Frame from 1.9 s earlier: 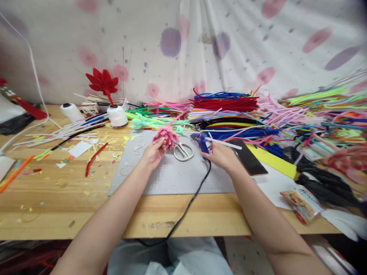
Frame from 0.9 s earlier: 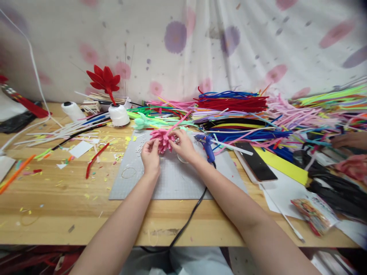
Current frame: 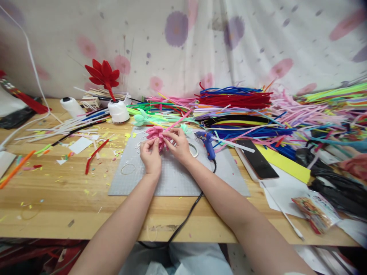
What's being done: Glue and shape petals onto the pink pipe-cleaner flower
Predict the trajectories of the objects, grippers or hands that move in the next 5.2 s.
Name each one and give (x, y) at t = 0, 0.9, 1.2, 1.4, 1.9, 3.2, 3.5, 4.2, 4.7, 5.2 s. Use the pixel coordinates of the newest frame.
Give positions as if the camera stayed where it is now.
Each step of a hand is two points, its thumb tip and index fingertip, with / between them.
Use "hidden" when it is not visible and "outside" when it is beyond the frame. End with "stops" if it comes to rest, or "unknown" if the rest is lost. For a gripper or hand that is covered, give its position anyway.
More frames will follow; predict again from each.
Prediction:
left hand: (157, 139)/(157, 139) (158, 138)/(157, 138) (159, 139)/(158, 139) (159, 139)/(158, 139) (157, 138)/(157, 139) (160, 138)/(158, 139) (160, 137)/(158, 139) (162, 138)/(160, 137) (162, 138)/(159, 136) (133, 139)/(137, 143)
right hand: (164, 139)/(161, 134) (163, 137)/(159, 135) (163, 137)/(160, 135) (163, 137)/(160, 135) (163, 137)/(160, 136) (163, 138)/(160, 135) (163, 138)/(160, 136) (165, 138)/(161, 135) (165, 138)/(162, 135) (159, 149)/(153, 144)

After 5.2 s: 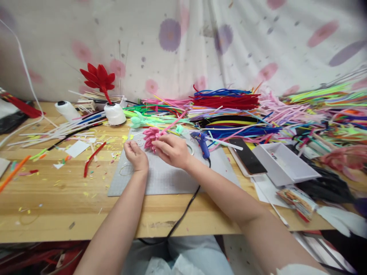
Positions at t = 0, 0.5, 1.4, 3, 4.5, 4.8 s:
shallow white box: (286, 163) (286, 163) (305, 150) (105, 138) stops
left hand: (131, 141)/(135, 145) (129, 137)/(133, 144) (136, 132)/(140, 139) (90, 136)/(84, 138) (136, 148)/(134, 147) (140, 143)/(139, 145)
right hand: (157, 150)/(151, 146) (221, 124)/(223, 126) (277, 141)/(271, 137) (171, 153)/(166, 151) (204, 152)/(210, 149) (198, 147)/(201, 147)

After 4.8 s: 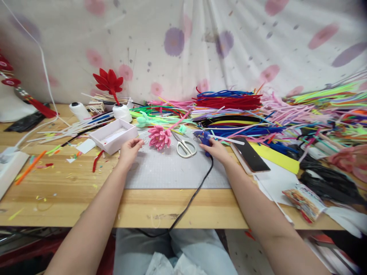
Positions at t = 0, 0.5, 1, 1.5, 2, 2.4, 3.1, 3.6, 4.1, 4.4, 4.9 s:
blue hot glue gun: (204, 139) (215, 133) (192, 135) (183, 144) stops
left hand: (146, 140)/(144, 142) (156, 139)/(154, 140) (156, 142)/(157, 143) (154, 143)/(156, 142) (154, 142)/(155, 143) (153, 143)/(153, 143) (156, 145)/(155, 142) stops
right hand: (200, 145)/(204, 146) (207, 137)/(208, 137) (187, 140)/(185, 145) (176, 147)/(178, 154) (173, 149)/(178, 154) (176, 147)/(179, 153) (175, 148)/(178, 153) stops

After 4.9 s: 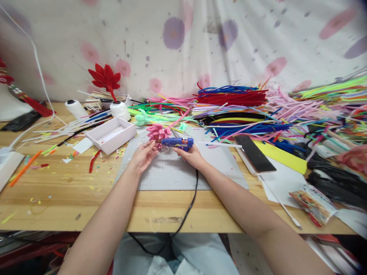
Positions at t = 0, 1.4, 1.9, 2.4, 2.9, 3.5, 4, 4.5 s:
blue hot glue gun: (180, 143) (180, 143) (192, 139) (217, 135) (210, 136) (212, 140) stops
left hand: (156, 143)/(156, 142) (155, 143)/(156, 142) (150, 140)/(150, 140) (148, 137)/(148, 136) (152, 138)/(150, 137) (162, 133)/(160, 131) (163, 133)/(162, 132) (159, 132)/(159, 131)
right hand: (173, 148)/(178, 153) (173, 148)/(178, 153) (185, 141)/(186, 147) (211, 136)/(211, 140) (205, 141)/(210, 140) (177, 138)/(178, 136) (168, 135)/(165, 127) (165, 133)/(159, 124)

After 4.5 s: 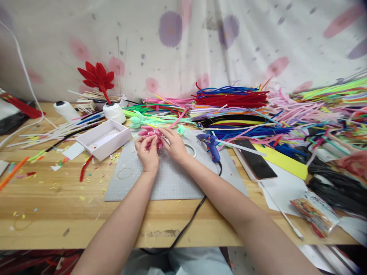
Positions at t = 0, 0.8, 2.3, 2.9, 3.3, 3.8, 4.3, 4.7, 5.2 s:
left hand: (155, 138)/(155, 136) (151, 135)/(150, 133) (152, 135)/(151, 133) (150, 136)/(149, 133) (148, 136)/(151, 134) (145, 137)/(151, 132) (118, 136)/(123, 135) (145, 135)/(136, 128) (160, 148)/(151, 124)
right hand: (161, 138)/(155, 128) (158, 135)/(152, 126) (156, 135)/(151, 130) (157, 135)/(152, 129) (158, 136)/(152, 128) (158, 136)/(152, 128) (166, 138)/(161, 128) (174, 146)/(167, 143) (173, 131)/(167, 134)

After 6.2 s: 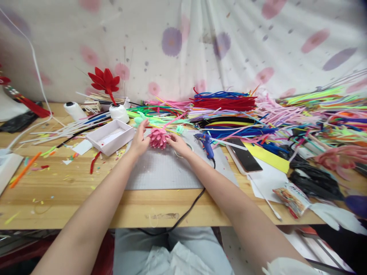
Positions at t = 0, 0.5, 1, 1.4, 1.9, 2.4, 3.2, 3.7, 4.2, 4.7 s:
blue hot glue gun: (206, 143) (206, 143) (206, 143) (206, 143) (206, 140) (197, 139) (182, 143) (181, 144) (179, 144) (178, 144)
left hand: (149, 138)/(149, 121) (141, 139)/(141, 131) (135, 147)/(135, 147) (141, 153)/(141, 151) (148, 144)/(147, 144) (159, 150)/(159, 150) (154, 149)/(156, 146) (155, 149)/(155, 146) (151, 147)/(152, 145) (153, 147)/(152, 145)
right hand: (165, 138)/(164, 137) (168, 137)/(167, 136) (184, 148)/(185, 153) (199, 161)/(203, 163) (200, 147)/(205, 149) (194, 144)/(190, 147) (178, 149)/(179, 154) (177, 149)/(179, 154) stops

